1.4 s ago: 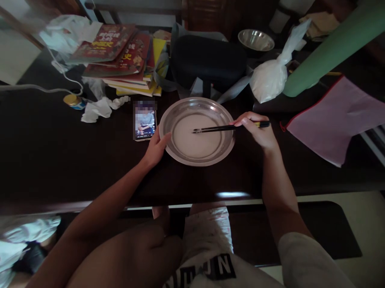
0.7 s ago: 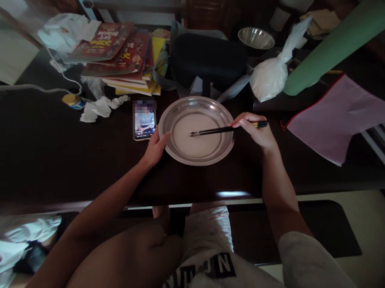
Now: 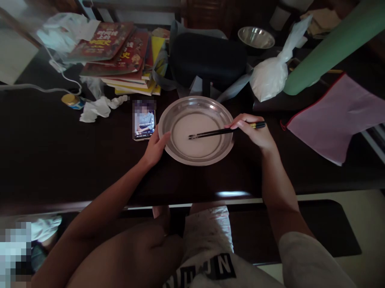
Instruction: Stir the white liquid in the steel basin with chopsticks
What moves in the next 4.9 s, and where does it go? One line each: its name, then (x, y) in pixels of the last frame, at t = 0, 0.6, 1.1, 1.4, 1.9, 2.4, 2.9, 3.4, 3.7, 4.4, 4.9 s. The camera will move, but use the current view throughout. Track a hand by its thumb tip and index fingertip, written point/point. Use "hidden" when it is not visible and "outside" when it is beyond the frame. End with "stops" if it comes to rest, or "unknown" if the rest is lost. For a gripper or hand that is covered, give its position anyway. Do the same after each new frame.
pair of black chopsticks: (227, 130) (237, 131) (229, 129) (231, 132) (232, 127) (239, 130) (228, 131) (235, 126) (229, 129) (229, 129) (239, 127)
right hand: (238, 122)/(233, 129) (244, 117)/(239, 127) (239, 121)/(234, 128) (241, 120)/(236, 129) (242, 119)/(236, 126) (246, 116)/(240, 127) (239, 122)/(234, 129) (243, 118)/(238, 125) (240, 121)/(235, 127) (240, 121)/(235, 128) (247, 115)/(241, 125)

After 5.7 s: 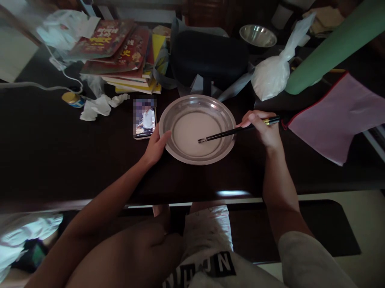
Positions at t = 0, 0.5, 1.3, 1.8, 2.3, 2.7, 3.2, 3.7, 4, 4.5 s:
pair of black chopsticks: (239, 130) (229, 129) (237, 126) (239, 129) (229, 128) (230, 127) (241, 128) (230, 131) (236, 131) (230, 126)

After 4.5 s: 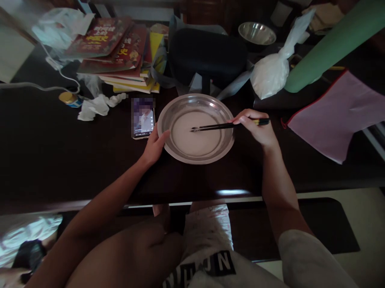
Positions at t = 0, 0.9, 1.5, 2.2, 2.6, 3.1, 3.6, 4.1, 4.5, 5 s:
pair of black chopsticks: (230, 126) (240, 127) (228, 126) (228, 128) (228, 127) (239, 126) (230, 130) (234, 124) (238, 123) (236, 130)
right hand: (241, 118)/(236, 125) (248, 112)/(242, 124) (239, 119)/(234, 125) (240, 119)/(234, 127) (240, 119)/(234, 126) (246, 113)/(240, 124) (240, 119)/(235, 127) (244, 116)/(238, 123) (246, 113)/(241, 122) (244, 116)/(239, 126)

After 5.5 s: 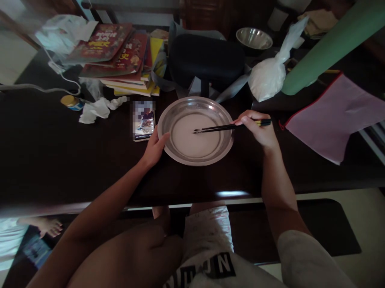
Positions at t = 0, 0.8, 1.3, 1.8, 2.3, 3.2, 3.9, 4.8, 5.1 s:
pair of black chopsticks: (232, 126) (239, 129) (229, 132) (231, 127) (239, 130) (229, 127) (228, 127) (238, 130) (238, 129)

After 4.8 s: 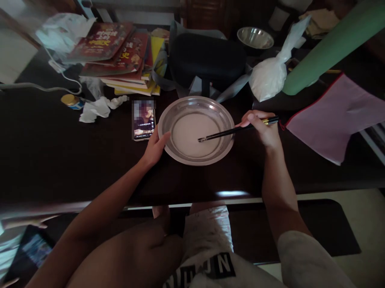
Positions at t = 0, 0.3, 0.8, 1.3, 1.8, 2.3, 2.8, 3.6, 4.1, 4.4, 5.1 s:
pair of black chopsticks: (238, 130) (239, 128) (230, 131) (233, 125) (238, 130) (227, 128) (237, 126) (238, 130) (228, 128) stops
right hand: (245, 115)/(240, 126) (245, 115)/(240, 125) (240, 120)/(235, 128) (242, 117)/(237, 124) (245, 115)/(239, 126) (237, 121)/(232, 127) (244, 115)/(239, 125) (244, 116)/(239, 127) (239, 120)/(234, 127) stops

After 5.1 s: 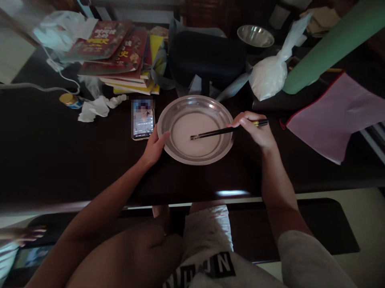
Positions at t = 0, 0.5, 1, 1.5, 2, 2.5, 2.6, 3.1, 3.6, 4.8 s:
pair of black chopsticks: (229, 130) (234, 123) (239, 127) (229, 129) (236, 125) (235, 131) (229, 127) (239, 127) (231, 130) (232, 125)
right hand: (240, 119)/(235, 127) (243, 116)/(238, 121) (247, 113)/(240, 122) (240, 119)/(234, 125) (244, 115)/(237, 122) (243, 117)/(237, 125) (240, 119)/(234, 125) (245, 114)/(239, 123) (242, 118)/(236, 126) (241, 117)/(235, 124)

